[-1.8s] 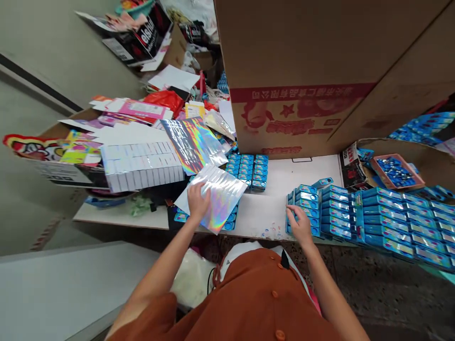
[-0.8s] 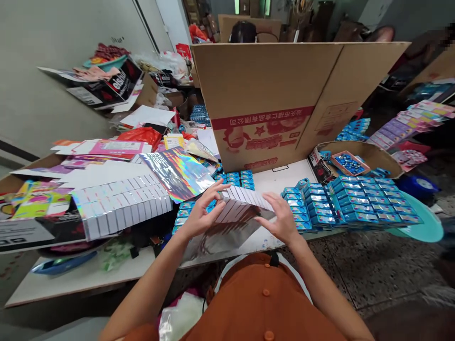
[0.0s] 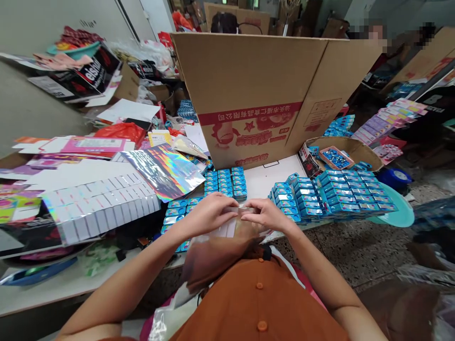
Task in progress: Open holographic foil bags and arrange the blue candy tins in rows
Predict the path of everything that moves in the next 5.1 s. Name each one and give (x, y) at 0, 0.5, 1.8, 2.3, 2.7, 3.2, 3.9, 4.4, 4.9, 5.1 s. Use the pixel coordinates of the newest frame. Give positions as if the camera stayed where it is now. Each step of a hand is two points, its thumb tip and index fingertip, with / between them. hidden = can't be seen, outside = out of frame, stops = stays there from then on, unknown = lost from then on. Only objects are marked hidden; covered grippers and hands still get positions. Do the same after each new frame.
holographic sticker sheet: (219, 244) (217, 249) (215, 245) (211, 246) (235, 247) (236, 244) (232, 244) (231, 243) (230, 239) (231, 236)
left hand: (238, 213)/(241, 210) (238, 207)/(242, 210) (219, 189)/(226, 190) (220, 192)/(225, 193) (229, 218)/(231, 215) (235, 214)/(237, 213) (235, 210)/(237, 217) (234, 207)/(235, 216) (234, 210)/(235, 216) (227, 206)/(227, 209)
right hand: (241, 217)/(242, 213) (244, 216)/(238, 206) (227, 195)/(224, 185) (232, 206)/(236, 192) (239, 212)/(239, 214) (244, 211)/(242, 215) (243, 220)/(237, 212) (241, 220)/(236, 210) (235, 217)/(232, 207) (240, 213)/(242, 196)

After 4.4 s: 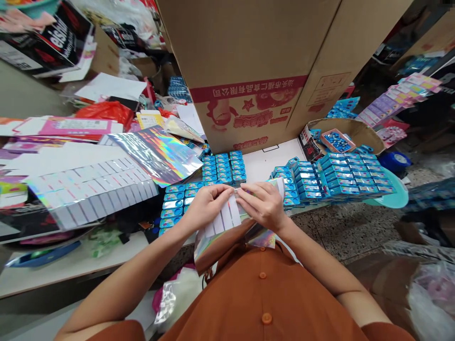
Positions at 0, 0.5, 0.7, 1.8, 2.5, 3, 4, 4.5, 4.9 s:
holographic sticker sheet: (231, 225) (230, 223) (229, 220) (240, 197) (238, 217) (231, 218) (221, 226) (219, 232) (184, 205)
left hand: (234, 190)/(235, 200) (233, 193)/(235, 199) (226, 189)/(226, 193) (209, 168)/(214, 171) (263, 195)/(265, 180) (253, 192)/(255, 189) (257, 198)/(258, 198) (255, 191)/(254, 191) (219, 177)/(214, 179)
right hand: (241, 203)/(236, 193) (235, 200)/(231, 191) (240, 196)/(242, 179) (280, 164)/(278, 161) (265, 187)/(262, 186) (276, 190)/(280, 177) (276, 198)/(265, 194) (274, 200)/(261, 198) (305, 197)/(306, 194)

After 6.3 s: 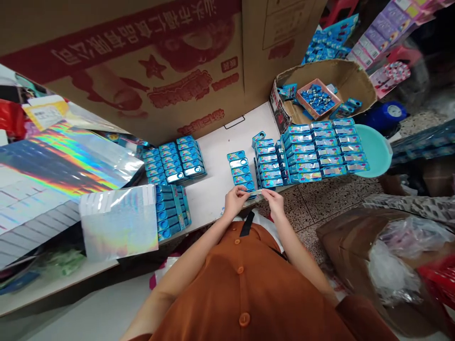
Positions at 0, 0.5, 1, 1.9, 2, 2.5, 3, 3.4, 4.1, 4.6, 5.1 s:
holographic sticker sheet: (119, 223) (119, 223) (119, 223) (119, 223) (119, 223) (119, 223) (119, 223) (119, 223) (122, 226) (118, 233) (48, 301)
small holographic sticker strip: (255, 192) (254, 193) (251, 192) (248, 193) (248, 192) (247, 193) (248, 193) (247, 196) hidden hidden hidden
left hand: (250, 194)/(246, 191) (250, 193)/(245, 190) (248, 193)/(242, 190) (249, 195)/(243, 192) (249, 196)/(243, 192) (246, 194)/(243, 188) (246, 194)/(242, 195) (232, 197)/(228, 196) (121, 203)/(111, 186) (106, 206)/(113, 204) (79, 244)/(112, 225)
right hand: (263, 191)/(262, 190) (261, 191)/(261, 190) (255, 190)/(258, 193) (252, 190)/(257, 196) (252, 190)/(257, 196) (252, 190)/(257, 196) (253, 190)/(258, 196) (271, 186)/(263, 196) (252, 204)/(248, 209) (214, 215)/(215, 213) (105, 234)/(85, 216)

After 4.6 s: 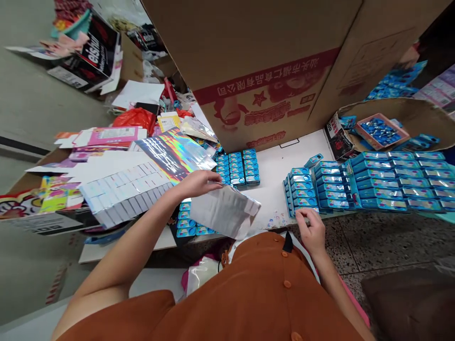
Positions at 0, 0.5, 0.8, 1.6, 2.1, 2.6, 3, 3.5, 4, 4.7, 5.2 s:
holographic sticker sheet: (225, 210) (233, 232) (234, 234) (232, 243) (236, 233) (245, 237) (250, 239) (245, 241) (248, 246) (245, 241) (249, 221)
left hand: (222, 187)/(220, 187) (253, 201)/(256, 197) (248, 202)/(255, 190) (251, 214)/(258, 198) (217, 203)/(233, 193) (214, 200)/(233, 191) (250, 222)/(260, 202) (269, 225)/(270, 218) (283, 246)/(280, 234) (275, 232)/(270, 225) (277, 197)/(272, 191)
right hand: (298, 215)/(296, 215) (262, 201)/(257, 184) (260, 208)/(250, 195) (255, 225)/(259, 204) (309, 199)/(320, 187) (306, 216)/(299, 203) (286, 220)/(279, 212) (295, 221)/(297, 208) (298, 241)/(295, 240) (294, 233)/(282, 221) (298, 230)/(288, 227)

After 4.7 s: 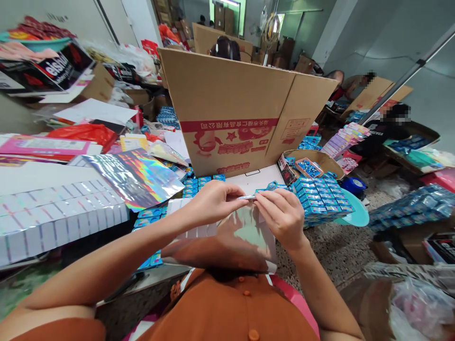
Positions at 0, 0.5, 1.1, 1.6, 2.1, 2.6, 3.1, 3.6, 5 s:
holographic sticker sheet: (222, 237) (225, 224) (158, 234) (168, 217) (168, 217) (168, 217) (168, 217) (168, 217) (172, 223)
small holographic sticker strip: hidden hidden (286, 214) (277, 210) (277, 209) (276, 211) (273, 211) (273, 212) hidden
left hand: (250, 201)/(245, 205) (249, 189)/(245, 189) (217, 196)/(206, 197) (263, 207)/(260, 206) (275, 209)/(272, 210) (272, 211)/(268, 209) (271, 211)/(268, 209) (271, 212)/(269, 208) (183, 194)/(181, 192)
right hand: (261, 206)/(254, 195) (263, 205)/(257, 204) (294, 212)/(294, 212) (284, 208)/(283, 209) (284, 207)/(282, 209) (281, 211)/(280, 211) (279, 212)/(277, 212) (278, 210)/(276, 211) (279, 220)/(280, 222)

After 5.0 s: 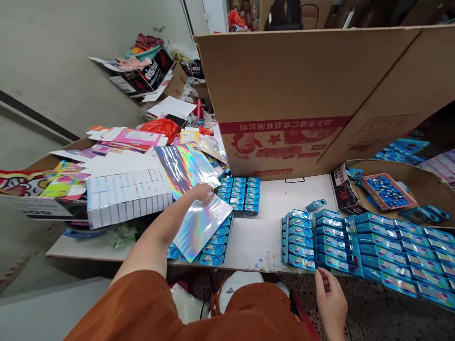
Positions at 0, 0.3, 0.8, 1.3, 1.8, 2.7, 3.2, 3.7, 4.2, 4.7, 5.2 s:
holographic sticker sheet: (200, 223) (197, 227) (231, 233) (238, 258) (245, 261) (236, 260) (231, 272) (224, 277) (225, 276) (224, 277) (225, 230)
left hand: (214, 197)/(213, 194) (210, 197)/(208, 194) (231, 217)/(230, 214) (250, 223)/(245, 221) (240, 222)/(237, 219) (267, 240)/(266, 237) (265, 245)/(265, 244) (264, 247)/(267, 246) (264, 245)/(265, 249) (262, 242)/(265, 245) (239, 201)/(243, 199)
right hand: (317, 272)/(318, 271) (303, 262)/(303, 261) (274, 239)/(278, 225) (285, 235)/(297, 219) (292, 243)/(289, 236) (295, 249)/(306, 238) (275, 251)/(273, 241) (271, 252)/(262, 238) (272, 250)/(265, 234) (271, 253)/(264, 241) (282, 254)/(278, 255)

